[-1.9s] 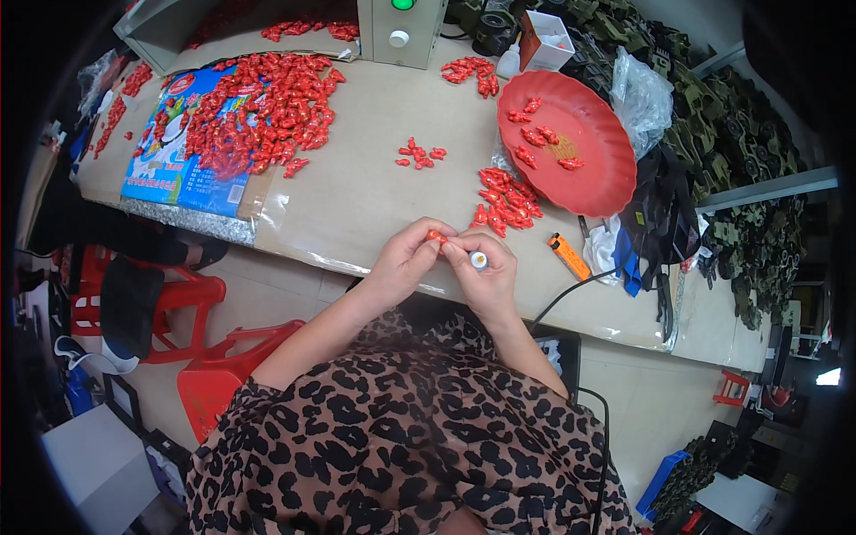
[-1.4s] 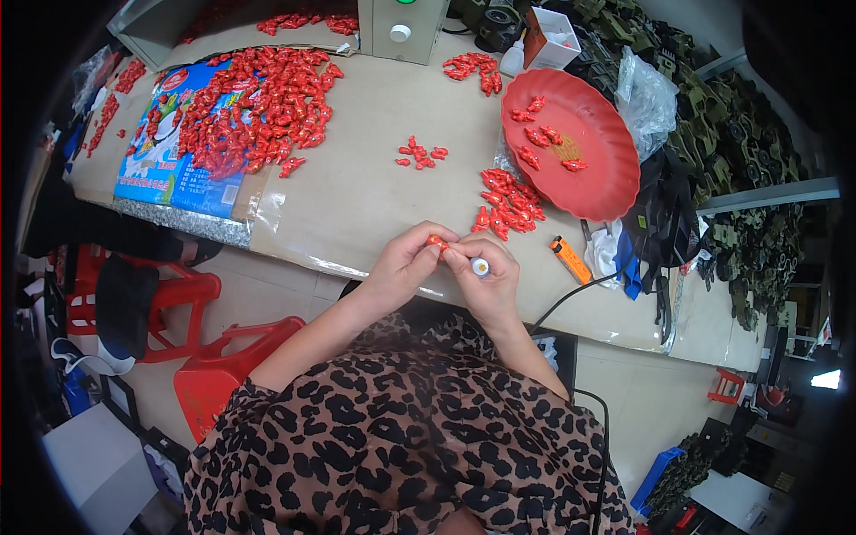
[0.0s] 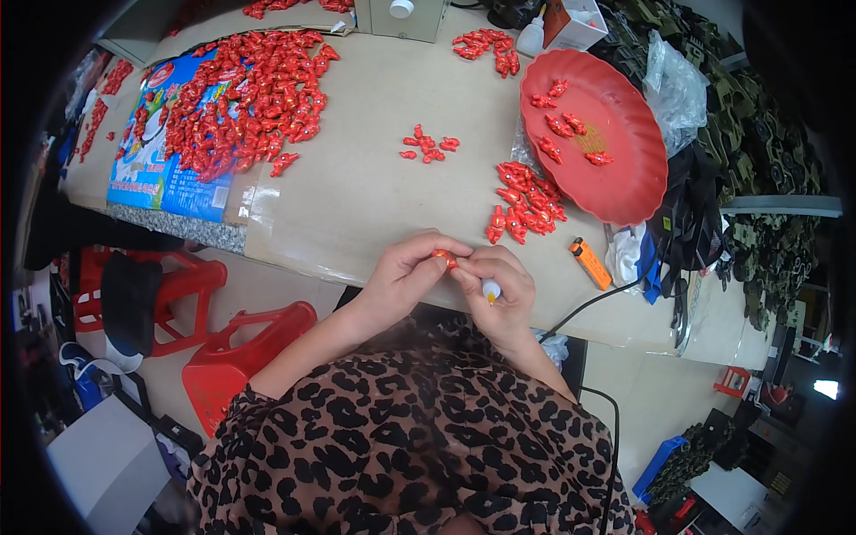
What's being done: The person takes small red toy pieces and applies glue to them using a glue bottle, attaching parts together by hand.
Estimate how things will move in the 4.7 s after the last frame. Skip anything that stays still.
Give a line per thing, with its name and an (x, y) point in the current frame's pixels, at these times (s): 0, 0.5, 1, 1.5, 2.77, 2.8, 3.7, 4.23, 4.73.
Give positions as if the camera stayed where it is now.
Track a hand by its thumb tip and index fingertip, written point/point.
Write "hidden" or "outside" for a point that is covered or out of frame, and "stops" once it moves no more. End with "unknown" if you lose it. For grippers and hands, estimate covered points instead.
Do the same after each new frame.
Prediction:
white glue bottle with yellow nozzle: (490, 289) (486, 297) (483, 298) (482, 299) (488, 288) (488, 287) (499, 271) (506, 270) (507, 276)
red toy body: (444, 257) (440, 263) (439, 262) (440, 263) (442, 257) (443, 255) (449, 246) (455, 242) (460, 248)
right hand: (455, 274)/(467, 270) (451, 279)/(463, 272) (452, 282)/(462, 272) (451, 280)/(461, 273) (455, 273)/(464, 267) (455, 272)/(464, 267) (465, 257)/(470, 256) (469, 257)/(472, 250) (471, 263)/(477, 254)

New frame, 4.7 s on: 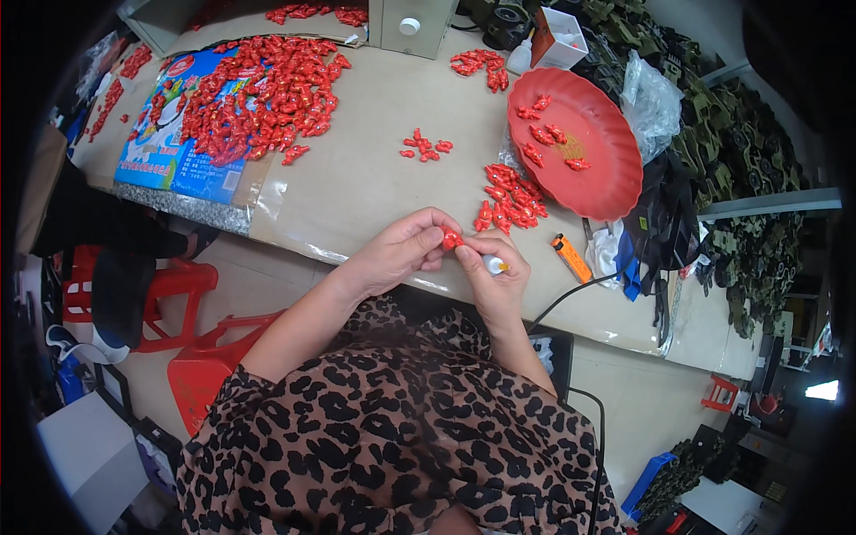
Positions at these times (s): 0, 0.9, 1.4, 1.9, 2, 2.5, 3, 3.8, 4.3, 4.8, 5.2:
white glue bottle with yellow nozzle: (494, 265) (490, 269) (488, 272) (500, 286) (496, 288) (496, 288) (492, 288) (506, 289) (501, 285) (499, 286) (511, 275)
red toy body: (451, 239) (446, 240) (506, 160) (552, 177) (552, 177) (552, 177) (552, 177) hidden hidden hidden hidden
large handful of red toys: (512, 194) (512, 194) (512, 194) (515, 197) (511, 199) (474, 196) (557, 138) (546, 142) stops
left hand: (443, 230)/(458, 235) (440, 238)/(464, 221) (508, 176)/(520, 153) (511, 228)/(526, 196) (509, 233)/(522, 204) (485, 204)/(487, 191) (567, 146)/(563, 130) (524, 240)/(524, 222) (580, 171)/(567, 159) (431, 118)/(431, 114) (478, 187)/(489, 176)
right hand: (461, 252)/(466, 244) (459, 256)/(463, 247) (467, 257)/(471, 247) (476, 269)/(480, 260) (475, 272)/(479, 264) (474, 272)/(475, 265) (471, 275)/(472, 267) (483, 274)/(485, 269) (479, 270)/(480, 266) (478, 269)/(479, 265) (488, 258)/(490, 253)

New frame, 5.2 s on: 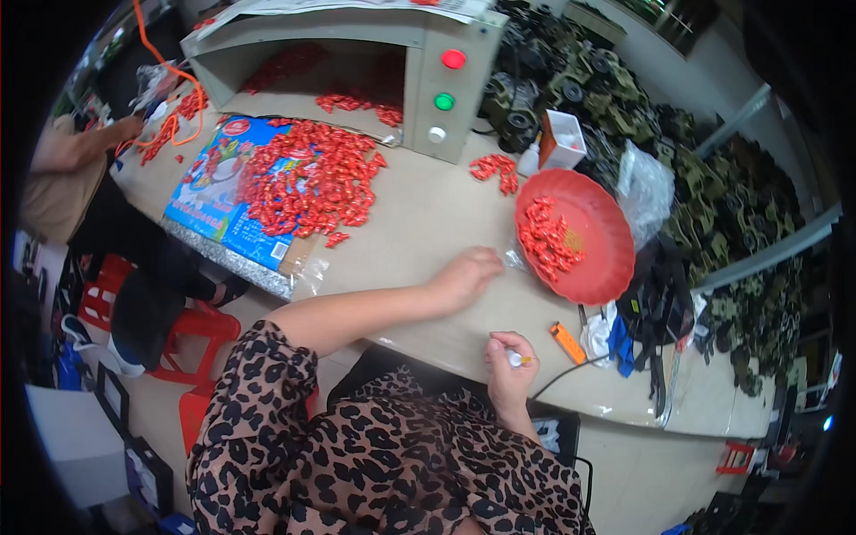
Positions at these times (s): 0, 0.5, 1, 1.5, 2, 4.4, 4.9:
white glue bottle with yellow nozzle: (514, 358) (503, 318) (502, 324) (504, 323) (506, 318) (504, 332) (503, 333)
left hand: (491, 282)/(501, 272) (412, 164)/(420, 156) (389, 130)/(389, 128) (391, 128)/(398, 119) (400, 136)/(403, 122) unknown
right hand: (494, 344)/(496, 339) (501, 320)/(509, 303) (506, 324)/(506, 304) (508, 321)/(506, 302) (519, 315)/(511, 294) (494, 334)/(510, 323) (492, 333)/(509, 323)

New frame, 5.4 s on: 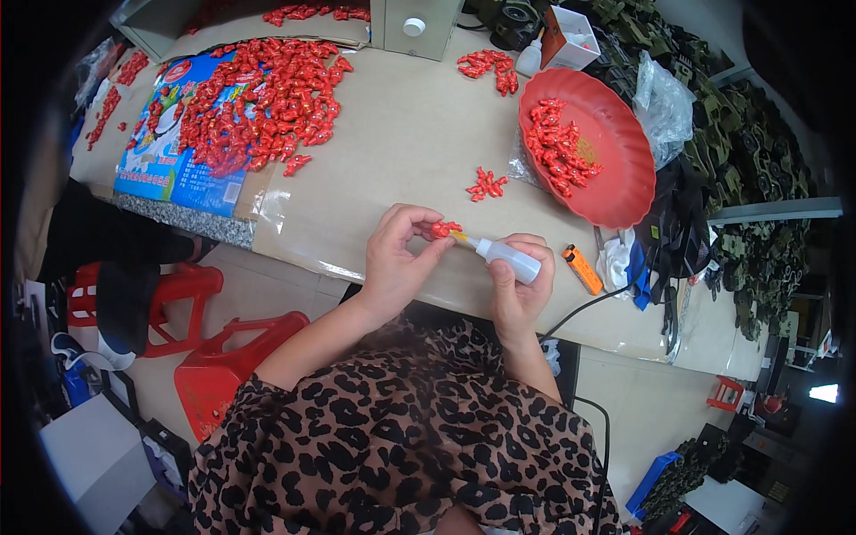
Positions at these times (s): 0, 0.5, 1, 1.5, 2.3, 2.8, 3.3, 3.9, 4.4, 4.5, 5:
white glue bottle with yellow nozzle: (510, 259) (512, 259) (516, 257) (525, 251) (514, 258) stops
right hand: (495, 262)/(515, 248) (498, 261)/(518, 247) (502, 257)/(518, 245) (536, 248)/(527, 237) (504, 256)/(516, 244) unknown

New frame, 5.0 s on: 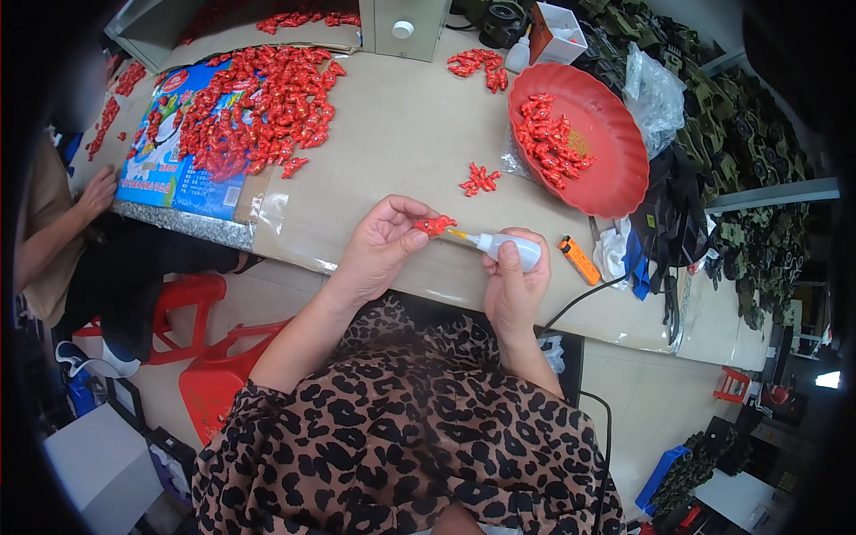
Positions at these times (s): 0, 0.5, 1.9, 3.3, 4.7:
red toy body: (431, 226) (429, 225) (429, 227) hidden (458, 247)
small red toy part: (449, 222) (449, 222) (449, 222) (449, 222) (490, 237)
right hand: (508, 246)/(514, 236) (507, 248)/(511, 239) (518, 238)/(507, 233) (505, 244)/(508, 237) (500, 238)/(493, 241)

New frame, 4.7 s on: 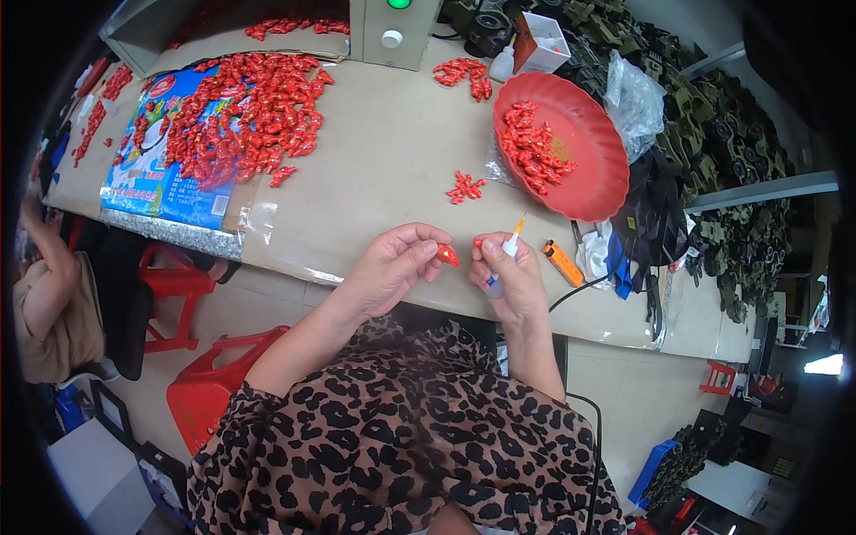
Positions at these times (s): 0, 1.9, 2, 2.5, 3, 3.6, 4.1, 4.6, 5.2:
white glue bottle with yellow nozzle: (503, 259) (497, 274) (495, 276) (492, 281) (487, 284) (485, 286) (486, 285) (483, 289) (483, 296)
red toy body: (447, 254) (448, 260) (447, 260) (445, 260) (442, 261) (440, 263) (441, 262) (439, 262) (438, 271)
small red toy part: (477, 243) (458, 264) (457, 264) (455, 266) (451, 269) (450, 270) (451, 268) (448, 268) (448, 276)
left hand: (432, 247)/(447, 242) (445, 263)/(458, 251) (445, 263)/(459, 251) (444, 267)/(458, 253) (446, 272)/(459, 255) (443, 271)/(457, 259) (442, 269)/(455, 257) (439, 272)/(454, 262) (437, 273)/(454, 266)
right hand: (487, 244)/(480, 247) (465, 269)/(463, 264) (465, 269)/(463, 265) (459, 272)/(463, 270) (456, 274)/(460, 272) (455, 275)/(459, 272) (457, 274)/(460, 272) (453, 276)/(457, 273) (453, 282)/(457, 277)

